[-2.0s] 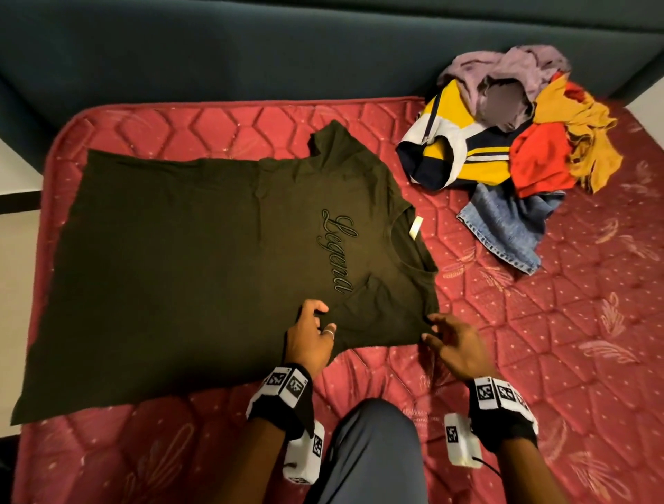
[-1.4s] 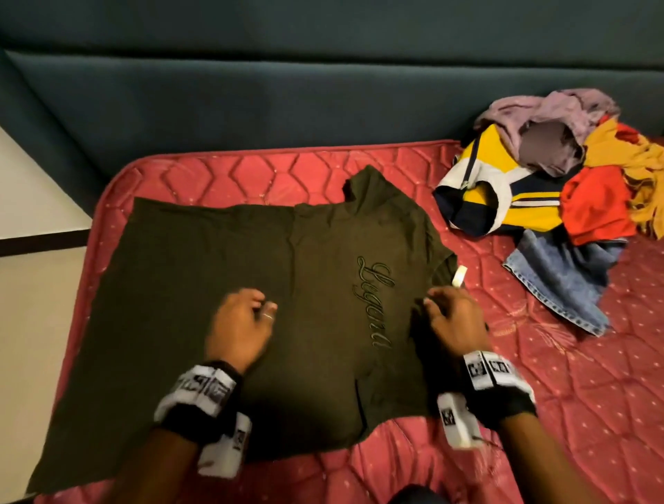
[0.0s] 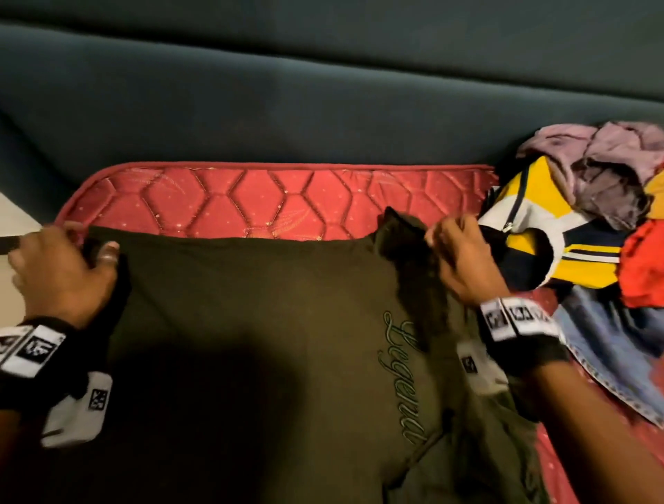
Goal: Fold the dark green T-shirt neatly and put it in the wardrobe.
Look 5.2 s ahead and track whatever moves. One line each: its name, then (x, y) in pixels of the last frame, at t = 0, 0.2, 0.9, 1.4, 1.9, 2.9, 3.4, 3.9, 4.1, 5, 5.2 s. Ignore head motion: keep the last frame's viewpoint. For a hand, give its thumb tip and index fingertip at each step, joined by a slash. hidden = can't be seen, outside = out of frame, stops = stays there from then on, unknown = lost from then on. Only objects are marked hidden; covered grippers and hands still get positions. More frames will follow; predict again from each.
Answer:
dark green T-shirt: (285, 364) (283, 383) (272, 376) (274, 374) (263, 374) (268, 369) (274, 371) (289, 371) (279, 372) (290, 397) (286, 397)
left hand: (98, 253)/(60, 241) (198, 294)/(182, 277) (421, 310)/(384, 287) (406, 304)/(395, 279) (370, 318)/(364, 300) (360, 266)/(365, 266) (338, 271)/(330, 252) (263, 241)/(259, 222) (239, 304)/(234, 278) outside outside
right hand: (442, 255)/(432, 243) (462, 349)/(461, 334) (473, 309)/(470, 302) (473, 322)/(472, 333) (445, 351)/(438, 355) (464, 295)/(477, 270) (450, 284)/(452, 278) (410, 286)/(404, 278) (435, 333)/(436, 332) outside outside/(551, 496)

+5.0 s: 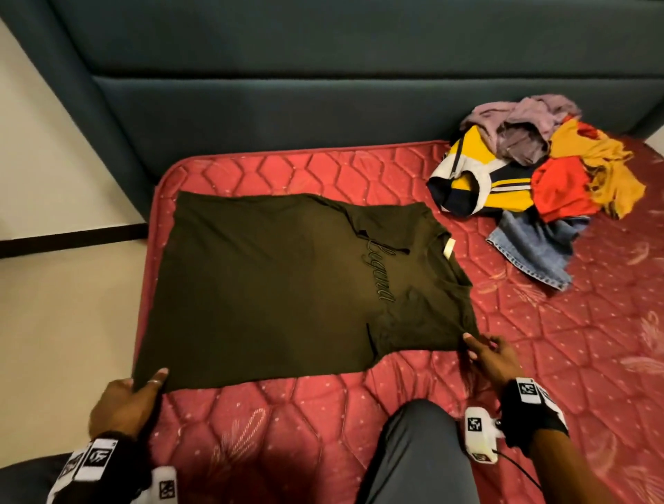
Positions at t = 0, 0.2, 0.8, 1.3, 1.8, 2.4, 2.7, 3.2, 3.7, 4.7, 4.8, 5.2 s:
dark green T-shirt: (306, 286) (304, 286) (305, 285) (306, 269) (309, 260) (310, 257) (311, 295) (310, 302) (310, 314) (316, 324) (319, 324) (324, 325)
left hand: (164, 371)/(150, 396) (155, 374)/(152, 398) (136, 392)/(138, 358) (125, 318)/(133, 315) (166, 284)/(142, 290) (162, 311)/(156, 308) (140, 372)/(133, 364) (165, 242)/(164, 239) (193, 246)/(189, 236) (236, 311)/(235, 295) (269, 322)/(272, 298) (109, 305)/(87, 301)
right hand: (465, 338)/(474, 344) (468, 341)/(474, 324) (485, 344)/(468, 325) (474, 299)/(467, 290) (462, 271)/(478, 277) (461, 292)/(461, 288) (470, 330)/(475, 335) (450, 260)/(456, 257) (409, 247)/(407, 235) (382, 292)/(388, 279) (369, 299)/(373, 278) (368, 280)/(384, 265)

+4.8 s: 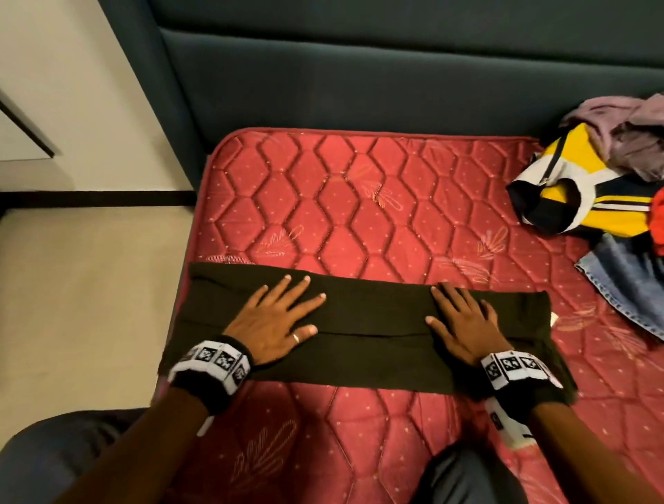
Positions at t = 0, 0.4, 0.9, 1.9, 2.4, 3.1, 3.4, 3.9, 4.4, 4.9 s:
dark green T-shirt: (363, 333) (368, 333) (367, 335) (375, 333) (426, 334) (422, 337) (421, 337) (426, 335) stops
left hand: (315, 328)/(318, 298) (151, 280)/(129, 271) (225, 303)/(220, 276) (217, 300)/(219, 292) (408, 359)/(406, 319) (314, 338)/(284, 312) (314, 328)/(285, 304) (317, 328)/(288, 301) (324, 328)/(294, 301) (335, 317)/(333, 312)
right hand: (428, 316)/(433, 291) (430, 295)/(450, 279) (317, 313)/(329, 288) (291, 329)/(302, 300) (478, 341)/(478, 335) (370, 330)/(378, 304) (365, 318)/(367, 297) (363, 321)/(359, 301) (396, 336)/(405, 315) (380, 321)/(404, 304)

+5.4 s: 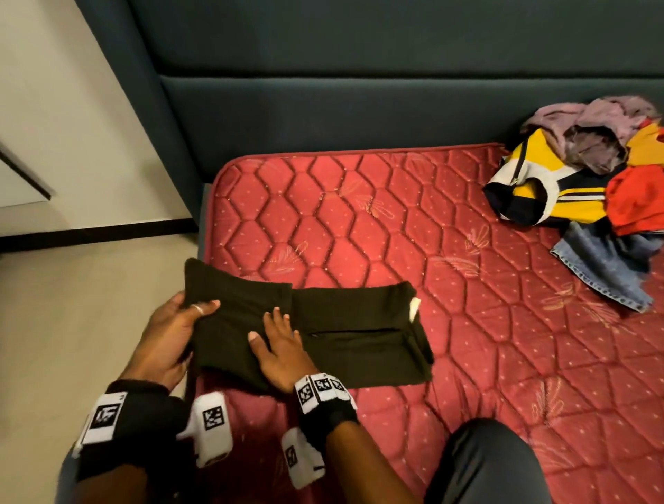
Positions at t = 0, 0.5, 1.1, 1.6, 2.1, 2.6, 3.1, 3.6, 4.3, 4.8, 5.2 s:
dark green T-shirt: (309, 335) (353, 334) (351, 335) (357, 339) (360, 340) (355, 340) (352, 341) (342, 341) stops
left hand: (220, 306)/(222, 289) (431, 333)/(400, 305) (333, 374)/(301, 346) (398, 283)/(384, 274) (409, 274)/(401, 273) (409, 334)/(406, 298) (344, 306)/(324, 289) (295, 391)/(292, 394) (294, 381)/(294, 393) (314, 367)/(295, 337) (315, 363)/(320, 314)
right hand: (251, 335)/(267, 313) (431, 317)/(411, 329) (413, 344)/(413, 345) (410, 357)/(415, 349) (422, 362)/(427, 355) (369, 361)/(391, 344) (383, 379)/(398, 392) (398, 327)/(402, 316) (388, 369)/(399, 380) (387, 356)/(402, 337) (376, 357)/(374, 318)

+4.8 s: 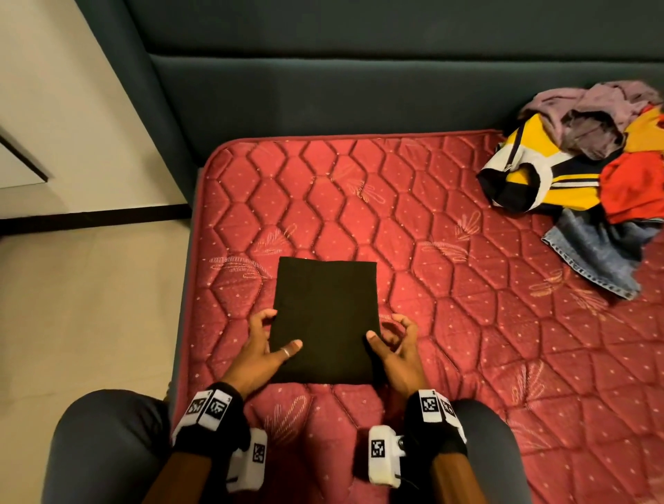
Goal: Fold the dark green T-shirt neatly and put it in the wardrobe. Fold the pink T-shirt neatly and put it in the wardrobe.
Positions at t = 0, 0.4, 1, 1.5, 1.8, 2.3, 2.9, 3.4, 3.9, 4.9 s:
dark green T-shirt: (327, 321) (326, 321) (55, 132) hidden hidden hidden hidden hidden hidden hidden
left hand: (296, 344)/(278, 316) (296, 340)/(302, 294) outside unknown
right hand: (368, 336)/(384, 318) (357, 337)/(357, 299) (95, 121)/(94, 44) unknown

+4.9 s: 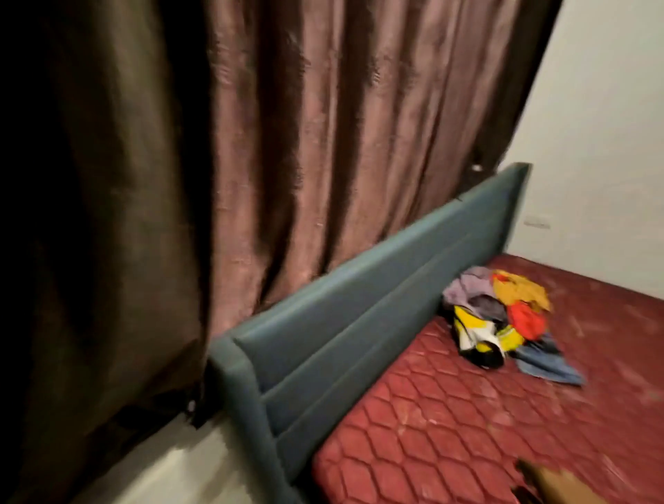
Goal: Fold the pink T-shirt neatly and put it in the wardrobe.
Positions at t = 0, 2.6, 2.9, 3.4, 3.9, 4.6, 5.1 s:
pink T-shirt: (474, 291) hidden (493, 353) (464, 313) (462, 279) (442, 354) (482, 344)

